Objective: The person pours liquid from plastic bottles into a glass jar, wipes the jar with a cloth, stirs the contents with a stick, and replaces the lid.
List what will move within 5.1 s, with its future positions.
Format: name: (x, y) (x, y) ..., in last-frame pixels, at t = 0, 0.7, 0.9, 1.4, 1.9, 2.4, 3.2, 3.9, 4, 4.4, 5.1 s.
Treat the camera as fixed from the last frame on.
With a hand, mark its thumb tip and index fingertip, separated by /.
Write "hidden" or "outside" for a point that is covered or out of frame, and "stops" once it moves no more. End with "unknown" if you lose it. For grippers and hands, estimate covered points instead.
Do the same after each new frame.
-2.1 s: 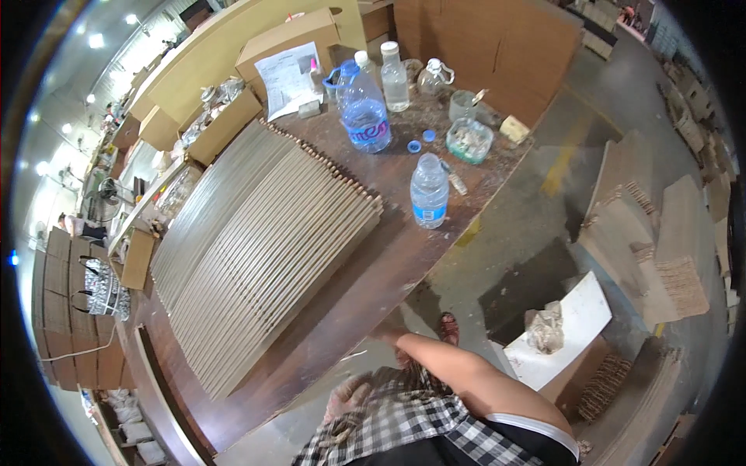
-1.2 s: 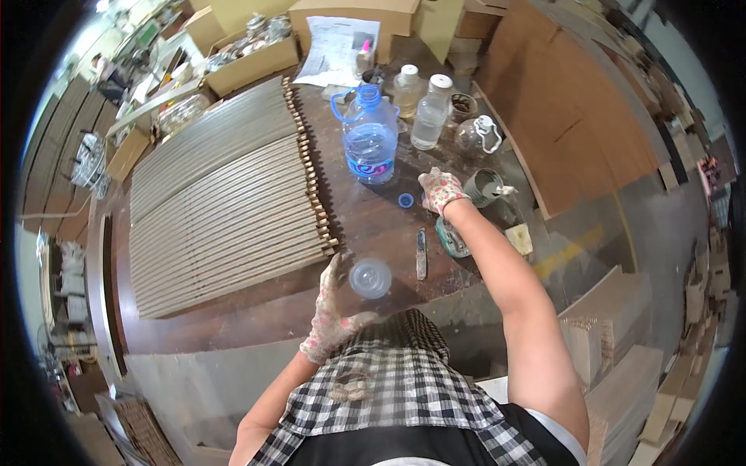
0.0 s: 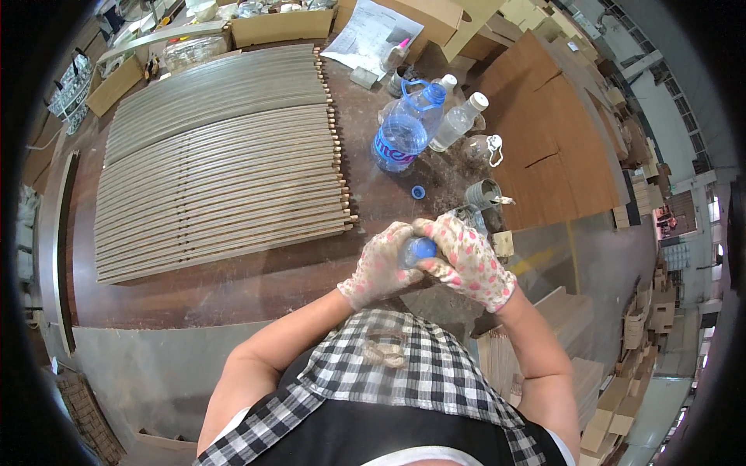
small clear water bottle with blue label: (413, 253) (411, 257) (411, 251) (536, 147) (474, 82) (466, 79) stops
large blue plastic bottle with handle: (407, 132) (407, 132) (407, 132) (407, 132) (407, 132) (407, 132) (385, 172) (431, 228) (448, 238) (459, 292) (472, 300)
small blue bottle cap: (424, 248) (418, 253) (419, 246) (562, 129) (485, 63) stops
left hand: (424, 269)/(419, 233) (428, 268)/(423, 235) (430, 265)/(426, 233) (410, 222)/(395, 179) (377, 181)/(362, 150) (426, 137)/(386, 78) (396, 158)/(393, 119) (459, 230)/(458, 187) (482, 241)/(478, 192) (513, 283)/(496, 215) (488, 269)/(482, 260)
right hand: (420, 262)/(420, 231) (408, 261)/(420, 240) (408, 251)/(422, 236) (548, 119)/(560, 130) (476, 62)/(486, 61) (490, 85)/(491, 78) (473, 247)/(462, 237) (466, 258)/(471, 235) (467, 282)/(459, 248) (477, 312)/(447, 294) (501, 323)/(479, 312)

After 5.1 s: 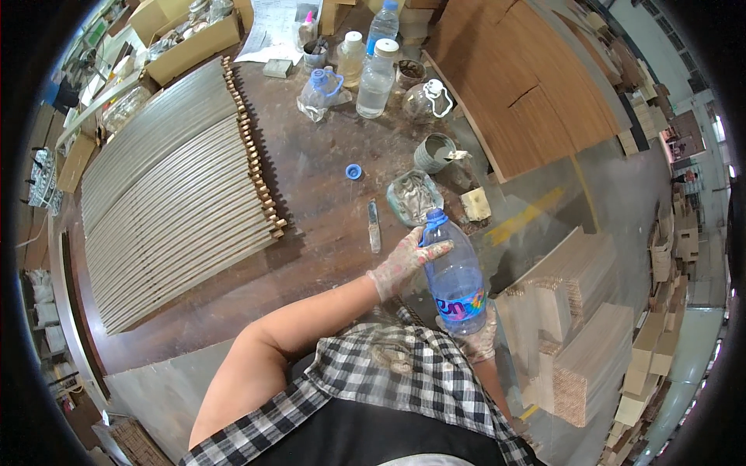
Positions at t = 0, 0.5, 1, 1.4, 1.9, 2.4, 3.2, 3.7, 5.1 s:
large blue plastic bottle with handle: (453, 275) (468, 271) (473, 270) (478, 272) (412, 300) (302, 279) (305, 291) (304, 291) (274, 311)
wide blue bottle cap: (353, 171) (353, 171) (353, 171) (353, 171) (353, 171) (353, 171) (326, 203) hidden hidden
left hand: (448, 245)/(447, 232) (448, 231)/(455, 231) (448, 228)/(459, 227) (479, 258)/(459, 221) (430, 339)/(427, 242) (307, 324)/(266, 267) (315, 312)/(282, 271) (318, 311)/(280, 272) (255, 308)/(247, 222)
right hand: (490, 298)/(465, 287) (511, 292)/(484, 284) (519, 289)/(490, 281) (514, 293)/(486, 278) (436, 274)/(410, 265) (320, 249)/(311, 244) (328, 207)/(318, 189) (302, 282)/(290, 272) (269, 315)/(245, 280)

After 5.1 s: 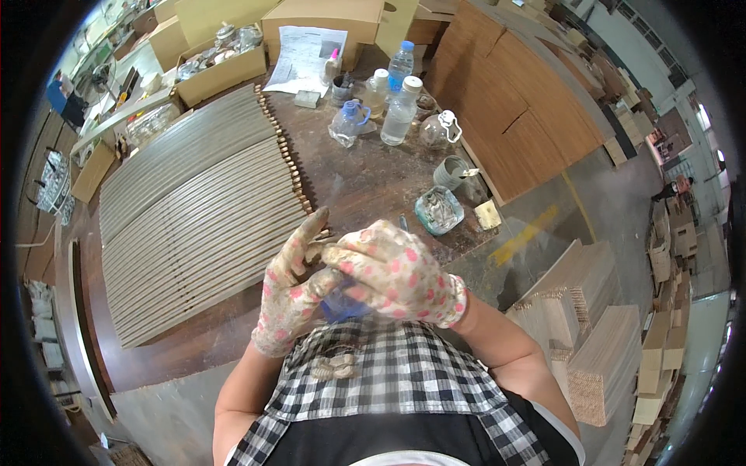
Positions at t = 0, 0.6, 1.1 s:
left hand: (343, 277)/(323, 213) (372, 307)/(350, 251) (369, 305)/(347, 254)
right hand: (347, 290)/(331, 255) (378, 289)/(357, 271) (357, 293)/(358, 266)

